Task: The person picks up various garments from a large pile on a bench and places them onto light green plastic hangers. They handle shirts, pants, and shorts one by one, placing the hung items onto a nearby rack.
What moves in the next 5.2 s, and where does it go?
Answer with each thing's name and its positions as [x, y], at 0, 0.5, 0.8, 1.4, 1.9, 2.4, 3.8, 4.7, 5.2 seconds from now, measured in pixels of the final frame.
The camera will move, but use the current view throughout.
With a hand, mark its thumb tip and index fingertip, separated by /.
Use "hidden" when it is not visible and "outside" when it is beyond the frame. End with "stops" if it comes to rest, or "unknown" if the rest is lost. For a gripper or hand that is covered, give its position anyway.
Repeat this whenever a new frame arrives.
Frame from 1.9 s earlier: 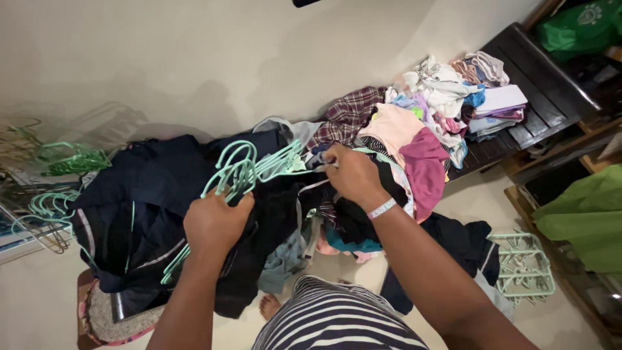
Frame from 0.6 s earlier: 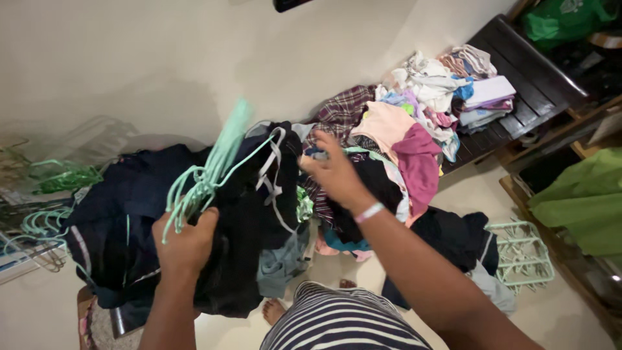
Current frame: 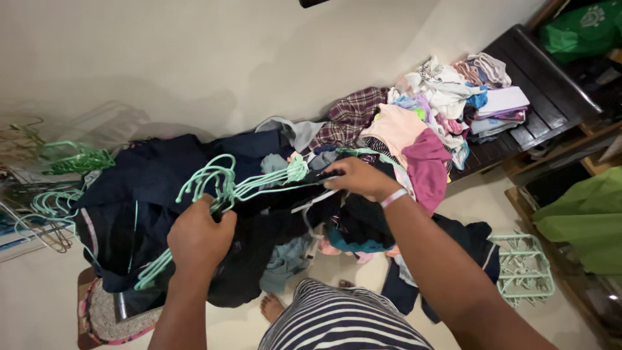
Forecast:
bunch of light green hangers: [225, 192] [238, 186] [238, 183] [226, 180] [232, 185] [225, 180] [266, 178] [247, 176] [273, 171]
black pants with gray drawstring: [264, 228] [273, 220] [268, 223] [258, 227] [259, 233] [250, 235] [259, 250] [258, 248] [268, 255]
left hand: [229, 211]/[210, 199] [240, 214]/[223, 197] [229, 213]/[214, 194] [213, 210]/[211, 198] [214, 211]/[210, 198] [208, 223]/[211, 205] [252, 220]/[247, 193] [240, 218]/[235, 205] [267, 202]/[265, 205]
right hand: [333, 184]/[326, 177] [329, 157]/[335, 168] [344, 150]/[336, 154] [318, 177]/[316, 178] [342, 189]/[338, 177] [315, 222]/[307, 205] [353, 117]/[349, 109] [339, 162]/[338, 159] [292, 179]/[299, 163]

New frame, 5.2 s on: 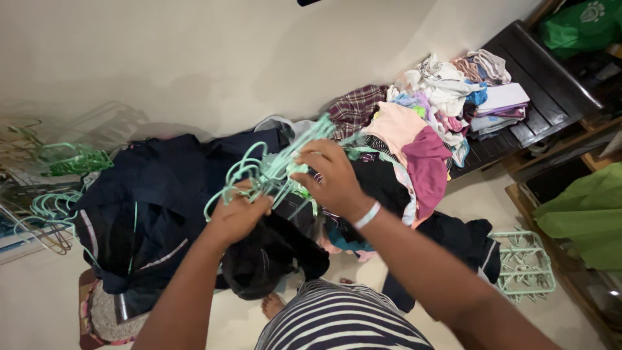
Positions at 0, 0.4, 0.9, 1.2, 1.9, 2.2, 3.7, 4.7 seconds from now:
bunch of light green hangers: [274, 170] [294, 153] [357, 188] [398, 189] [380, 187] [365, 196] [241, 226] [195, 279]
black pants with gray drawstring: [270, 255] [285, 242] [487, 238] [618, 272] [441, 242] stops
left hand: [269, 201]/[267, 204] [294, 176]/[293, 179] [376, 179]/[373, 172] [409, 186]/[408, 175] [390, 188]/[390, 177] [368, 198]/[374, 195] [249, 238]/[244, 217] [208, 261]/[218, 273]
right hand: [293, 178]/[301, 162] [310, 222]/[303, 201] [582, 249]/[587, 236] outside [470, 255]/[474, 252] [394, 213]/[383, 210] [219, 220]/[218, 218] [208, 265]/[192, 260]

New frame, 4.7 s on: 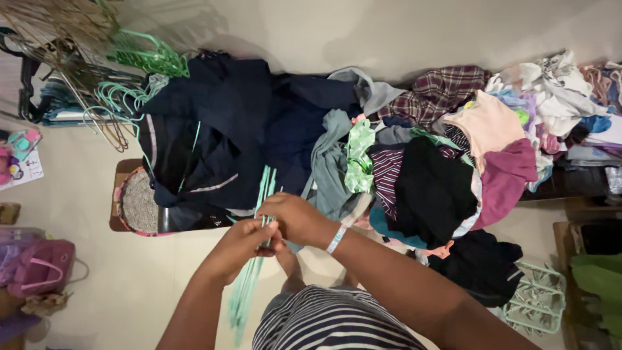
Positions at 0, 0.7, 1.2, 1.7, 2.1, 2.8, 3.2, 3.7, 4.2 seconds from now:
bunch of light green hangers: [256, 238] [256, 179] [261, 178] [276, 209] [264, 217] [327, 157] [443, 186] [425, 207] [393, 188]
gray-green pants: [330, 165] [330, 165] [315, 167] [291, 138] [285, 145] outside outside outside [604, 312]
left hand: [272, 224]/[278, 240] [255, 198]/[264, 217] [268, 193]/[266, 192] [278, 165]/[260, 140] [272, 170]/[257, 143] [370, 180]/[365, 147] [452, 173]/[461, 182] [432, 160]/[425, 178] [382, 129]/[377, 161]
right hand: [271, 229]/[258, 218] [335, 201]/[338, 200] [331, 151]/[325, 150] [353, 176]/[349, 171] [332, 171]/[320, 166] outside outside outside [573, 300]/[568, 307]

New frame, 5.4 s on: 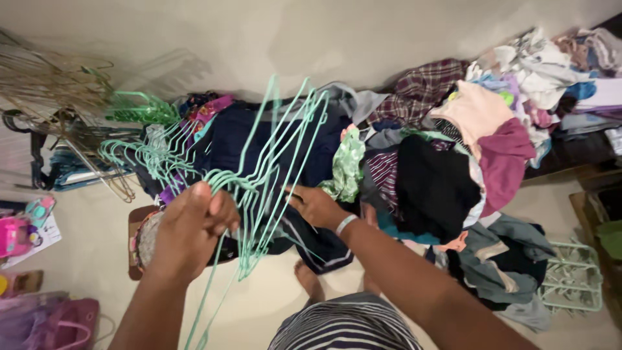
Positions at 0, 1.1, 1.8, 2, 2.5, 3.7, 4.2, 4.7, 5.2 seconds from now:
bunch of light green hangers: [260, 185] [279, 191] [333, 155] [332, 163] [312, 174] [303, 115] [298, 141] [493, 198] [519, 230]
navy pants with striped waistband: [306, 238] [362, 163] [324, 216] [317, 222] [307, 224] [310, 237] [396, 228] outside outside
left hand: [200, 184]/[211, 213] [284, 196]/[284, 209] [323, 200]/[305, 202] [315, 211]/[295, 214] [290, 216]/[281, 212] [294, 148]/[300, 147] [301, 135]/[285, 153] [489, 170]/[479, 196] [545, 202]/[528, 226]
right hand: [289, 201]/[287, 189] [460, 84]/[424, 68] [364, 192]/[398, 148] [348, 192]/[376, 142] [387, 171]/[377, 163] [314, 252]/[314, 218] [474, 260]/[464, 232] [559, 340]/[567, 331] outside

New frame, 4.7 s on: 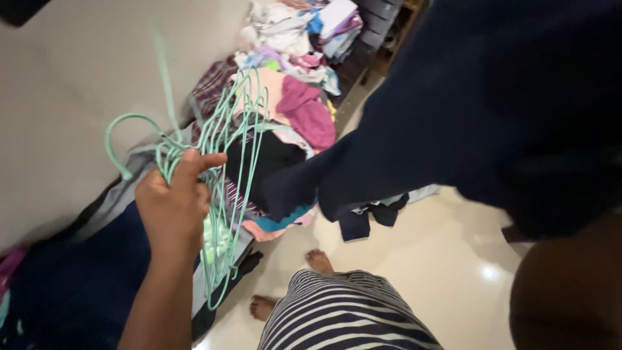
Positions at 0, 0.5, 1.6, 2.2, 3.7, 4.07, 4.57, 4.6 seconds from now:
bunch of light green hangers: [219, 165] [271, 167] [245, 204] [171, 254] [126, 325] [108, 338] [129, 298] [129, 298]
navy pants with striped waistband: [476, 117] [485, 111] [371, 178] stops
light green patterned garment: [218, 243] [218, 243] [218, 243] [218, 243] [218, 243] [218, 243] [151, 221] [155, 221]
left hand: [189, 152]/[211, 170] [262, 137]/[280, 157] [232, 192]/[249, 206] [151, 263]/[183, 260] [106, 337]/[128, 336] [118, 344]/outside [136, 328]/[146, 323] [136, 326]/[146, 322]
right hand: [424, 191]/[425, 180] [561, 68]/[573, 53] [247, 192]/[243, 191] [198, 191]/[201, 207] [131, 296]/[147, 304] [205, 256]/[209, 258] [210, 229]/[211, 229] [211, 228]/[212, 228]

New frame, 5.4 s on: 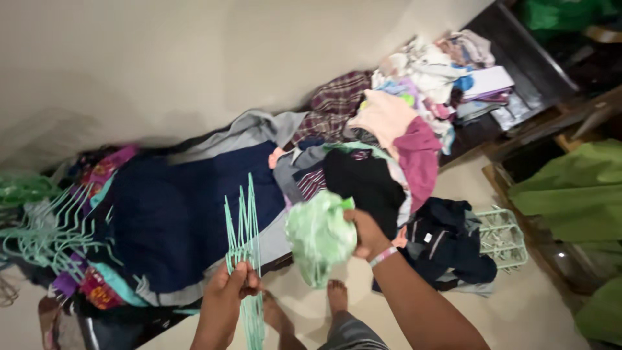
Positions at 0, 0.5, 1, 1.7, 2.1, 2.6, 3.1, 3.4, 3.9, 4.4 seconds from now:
bunch of light green hangers: [245, 253] [277, 251] [317, 251] [354, 243] [323, 281] [229, 252] outside outside outside [76, 340]
light green patterned garment: [319, 236] [388, 238] [433, 204] [387, 155] stops
plain navy blue garment: [185, 214] [185, 214] [185, 214] [185, 214] [185, 214] [185, 214] [185, 214] [185, 214] [208, 217] [245, 204]
left hand: [241, 263]/[252, 269] [274, 253]/[281, 256] [303, 241]/[309, 247] [342, 257]/[334, 271] [334, 294]/[328, 286] [260, 325]/[244, 281] outside/[136, 332] outside outside [136, 320]/[144, 304]
right hand: [342, 217]/[328, 212] [404, 206]/[401, 196] [462, 177]/[465, 163] [391, 257]/[388, 212] [337, 289]/[334, 274] [263, 282]/[270, 263] [179, 349]/[173, 343] [142, 285]/[146, 278] [156, 230]/[167, 232] [269, 223]/[279, 214]

